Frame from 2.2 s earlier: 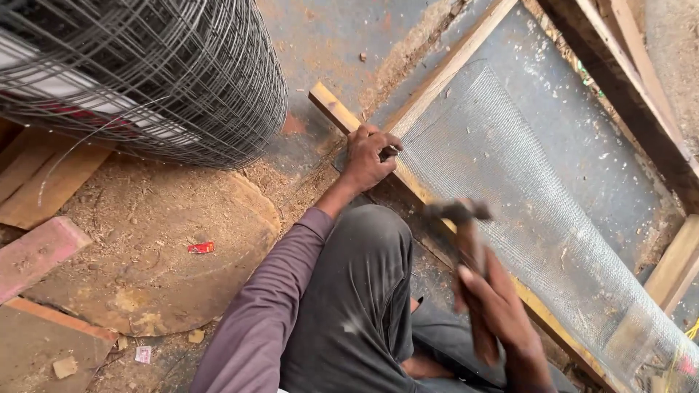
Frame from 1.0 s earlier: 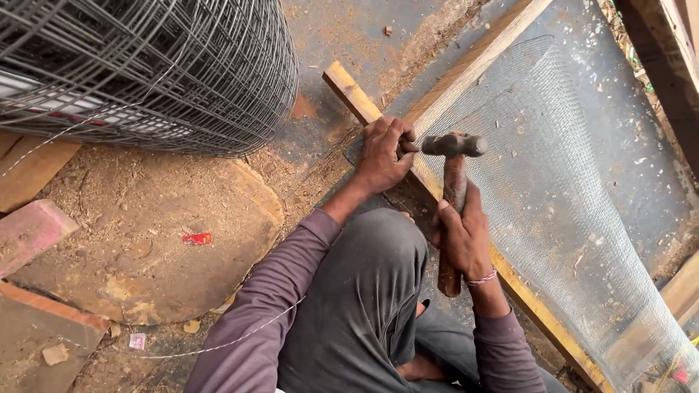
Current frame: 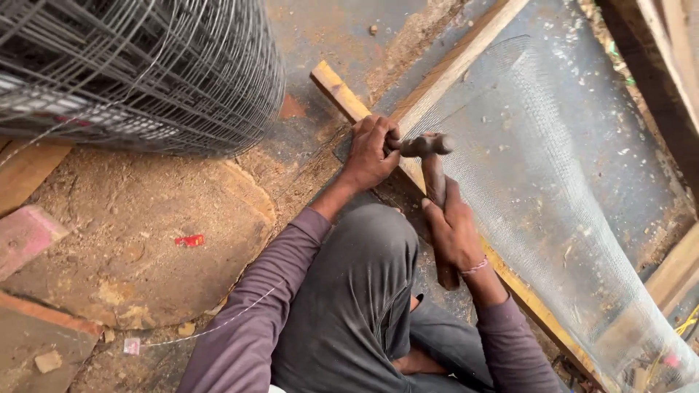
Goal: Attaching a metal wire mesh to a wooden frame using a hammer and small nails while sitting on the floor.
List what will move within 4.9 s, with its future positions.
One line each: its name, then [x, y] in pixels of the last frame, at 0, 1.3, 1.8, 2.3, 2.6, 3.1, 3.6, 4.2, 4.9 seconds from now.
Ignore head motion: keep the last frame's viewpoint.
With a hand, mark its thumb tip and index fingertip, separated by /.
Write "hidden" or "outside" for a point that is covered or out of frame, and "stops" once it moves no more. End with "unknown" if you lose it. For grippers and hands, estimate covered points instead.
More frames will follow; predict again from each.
ball-peen hammer with wooden handle: [436, 194] [444, 193] [439, 191] [452, 198] [460, 191] [458, 199] [450, 191] [433, 191] [449, 186]
left hand: [398, 152]/[397, 135] [389, 150]/[392, 139] [388, 140]/[389, 122] [384, 139]/[390, 126] stops
right hand: [433, 202]/[447, 181] [433, 203]/[446, 174] [427, 202]/[440, 175] [430, 208]/[443, 185] [436, 204]/[448, 189] [435, 202]/[449, 187] [445, 196]/[455, 186] [433, 195]/[444, 184] [441, 181]/[446, 176]

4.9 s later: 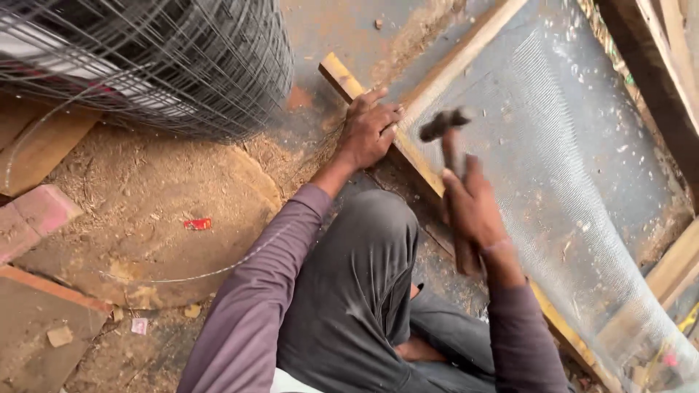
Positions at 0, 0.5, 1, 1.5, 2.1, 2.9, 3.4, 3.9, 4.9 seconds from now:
ball-peen hammer with wooden handle: [454, 177] [461, 163] [442, 177] [439, 180] [452, 166] [460, 133] [427, 127] [416, 142] [418, 143]
right hand: [447, 171]/[451, 168] [446, 164]/[454, 159] [433, 182]/[452, 163] [428, 184]/[446, 163] [440, 175]/[460, 149] [440, 154]/[475, 111] [428, 145]/[435, 119] [424, 160]/[428, 133] [424, 159]/[434, 135]

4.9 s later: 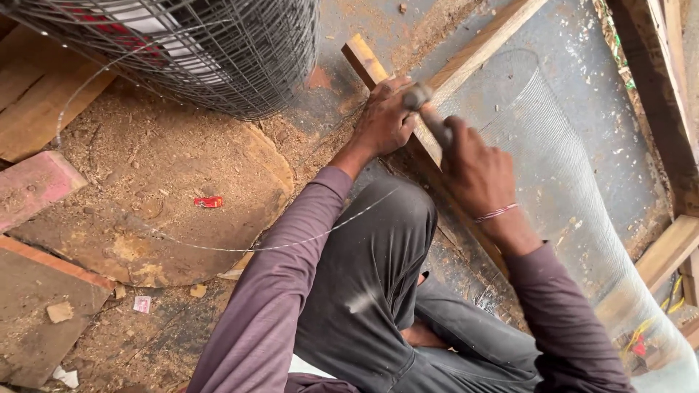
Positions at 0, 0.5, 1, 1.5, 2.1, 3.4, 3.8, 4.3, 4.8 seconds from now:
ball-peen hammer with wooden handle: [440, 132] [506, 83] [518, 115] [462, 184] [484, 183] [449, 283] [442, 300] stops
left hand: [408, 118]/[413, 106] [401, 115]/[432, 105] [398, 120]/[447, 119] [399, 117]/[448, 117] [399, 124]/[444, 118] [437, 136]/[438, 124] [435, 146]/[440, 124] [420, 140]/[414, 120] [424, 131]/[416, 121]
right hand: [443, 150]/[454, 125] [503, 101]/[522, 76] [497, 126]/[530, 101] [446, 193]/[477, 165] [460, 189]/[494, 161] [437, 304]/[452, 270] [567, 363]/[581, 357] [490, 348]/[495, 345] [485, 319]/[495, 319]

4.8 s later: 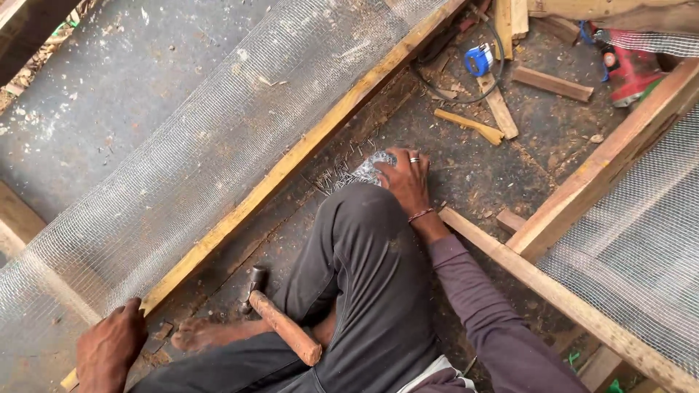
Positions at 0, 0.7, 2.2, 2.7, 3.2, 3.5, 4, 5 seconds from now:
left hand: [138, 313]/[137, 311] [141, 302]/[134, 315] [141, 277]/[142, 287] [138, 269]/[141, 280] [158, 281]/[159, 279] [170, 273]/[170, 266] [154, 283]/[154, 280] [159, 292]/[155, 283]
right hand: [376, 181]/[376, 166] [360, 187]/[357, 171] unknown

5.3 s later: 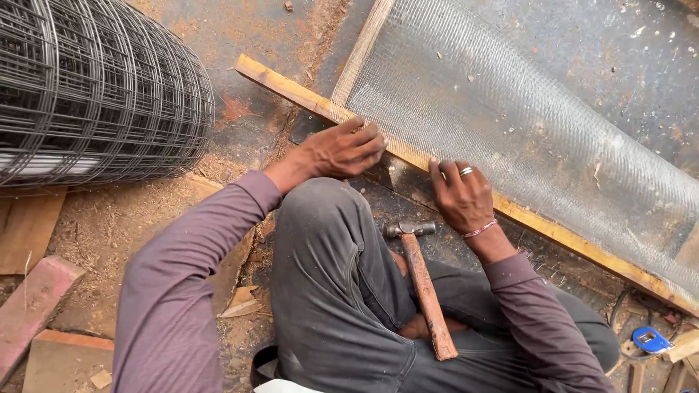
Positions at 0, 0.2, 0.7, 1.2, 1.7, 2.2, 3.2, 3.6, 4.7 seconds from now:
small metal nail: hidden hidden hidden hidden [410, 159] [404, 146] stops
left hand: [370, 157]/[377, 145] [373, 157]/[381, 143] [377, 160]/[390, 137] [379, 159]/[394, 142] [381, 160]/[396, 145] [394, 157]/[385, 143] [397, 152]/[403, 139] [399, 150]/[404, 139] [406, 148]/[403, 137]
right hand: [437, 173]/[435, 163] [440, 176]/[434, 161] [441, 173]/[427, 156] [435, 170]/[421, 151] [421, 163]/[417, 153] [411, 154]/[406, 146] [414, 146]/[417, 141] [416, 145]/[419, 141] [415, 154]/[413, 145]

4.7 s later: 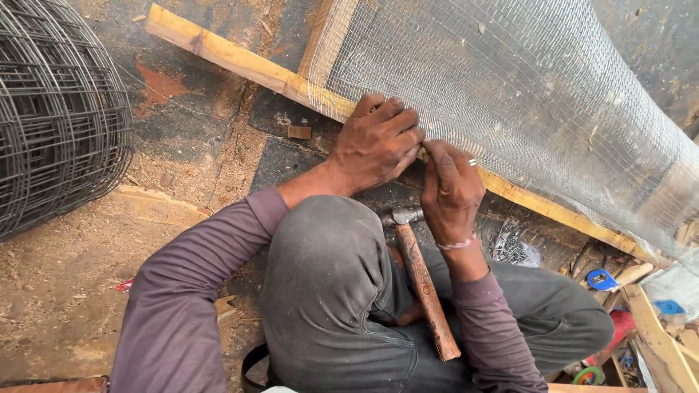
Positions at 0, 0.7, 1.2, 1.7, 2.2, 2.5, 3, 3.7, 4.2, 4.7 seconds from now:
ball-peen hammer with wooden handle: [422, 281] [472, 265] [452, 222] [452, 220] [488, 228] [445, 213] [462, 210] [446, 204] [449, 203] [485, 212]
left hand: [420, 147]/[416, 134] [415, 149]/[414, 137] [416, 151]/[415, 137] [416, 149]/[414, 137] [399, 151]/[409, 135] [400, 150]/[407, 137] stops
right hand: [435, 157]/[433, 148] [453, 285]/[454, 242] [436, 263]/[442, 225] [435, 262]/[438, 226] [447, 277]/[455, 235] [431, 261]/[433, 226] [442, 261]/[443, 231] [446, 257]/[456, 230] [446, 255]/[453, 230] [451, 261]/[453, 239]

